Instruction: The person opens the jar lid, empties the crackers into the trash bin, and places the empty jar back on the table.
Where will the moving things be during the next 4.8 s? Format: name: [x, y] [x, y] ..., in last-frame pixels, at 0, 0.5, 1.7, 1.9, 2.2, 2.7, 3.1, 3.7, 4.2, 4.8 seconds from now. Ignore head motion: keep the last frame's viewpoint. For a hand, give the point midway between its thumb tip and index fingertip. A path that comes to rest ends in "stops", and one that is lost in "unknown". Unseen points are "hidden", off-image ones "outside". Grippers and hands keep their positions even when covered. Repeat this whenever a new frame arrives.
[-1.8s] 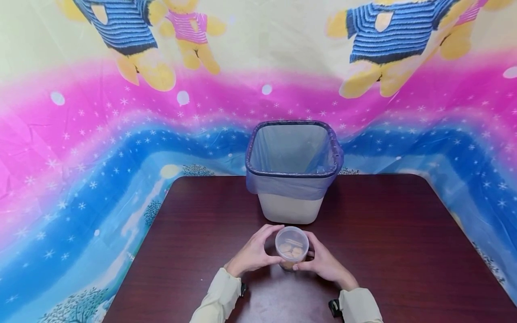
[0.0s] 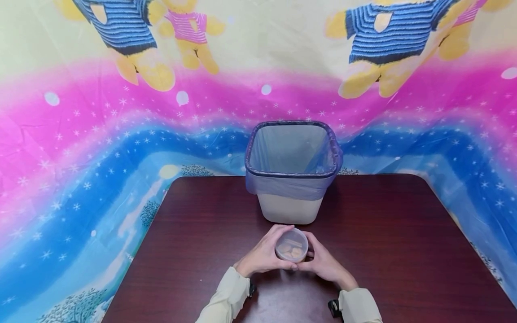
left hand: [298, 248] [294, 247] [283, 244] [283, 244] [286, 244] [292, 247] [294, 247] [296, 247] stops

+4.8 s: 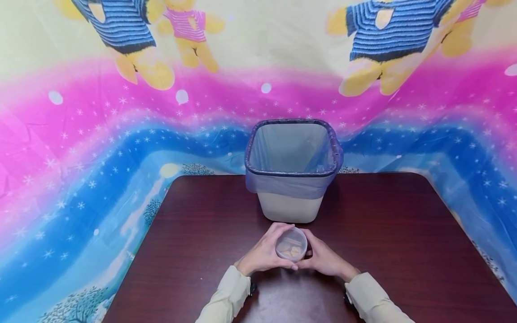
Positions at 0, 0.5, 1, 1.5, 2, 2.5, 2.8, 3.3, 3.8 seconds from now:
left hand: [299, 248] [296, 246] [290, 245] [284, 244] [284, 242] [289, 243] [293, 244] [297, 245] [298, 245]

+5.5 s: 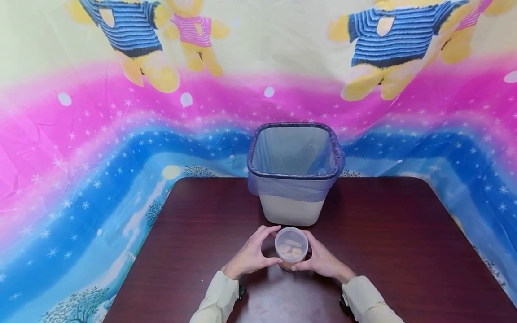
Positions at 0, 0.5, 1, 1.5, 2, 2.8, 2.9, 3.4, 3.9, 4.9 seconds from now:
left hand: [284, 246] [286, 245] [291, 246] [297, 247] [299, 247] [294, 248] [293, 247] [285, 245] [285, 245] [299, 247]

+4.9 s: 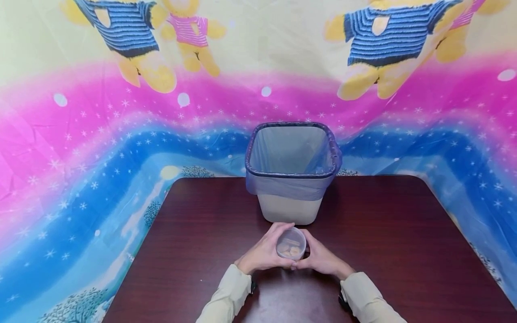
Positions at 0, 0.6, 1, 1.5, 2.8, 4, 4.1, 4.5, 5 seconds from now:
translucent round plastic lid: [291, 243] [291, 243] [291, 243] [291, 242] [282, 241] [265, 240] [262, 240] [256, 238] [250, 236]
left hand: [297, 245] [298, 245] [299, 244] [300, 244] [291, 244] [274, 244] [272, 244] [265, 240] [259, 238]

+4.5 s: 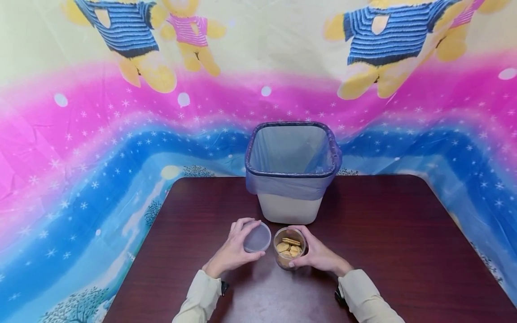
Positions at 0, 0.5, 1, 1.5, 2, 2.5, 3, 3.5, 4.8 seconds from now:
translucent round plastic lid: [256, 238] [250, 236] [243, 233] [237, 234] [230, 235] [228, 236] [225, 237] stops
left hand: [265, 239] [259, 237] [252, 234] [246, 233] [237, 234] [234, 235] [233, 236] [232, 239] [233, 241]

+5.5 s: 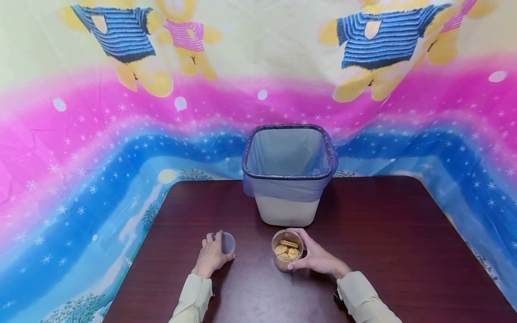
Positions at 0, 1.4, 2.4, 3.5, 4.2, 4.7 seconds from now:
left hand: [230, 244] [233, 219] [252, 165] [269, 150] [269, 153] unknown

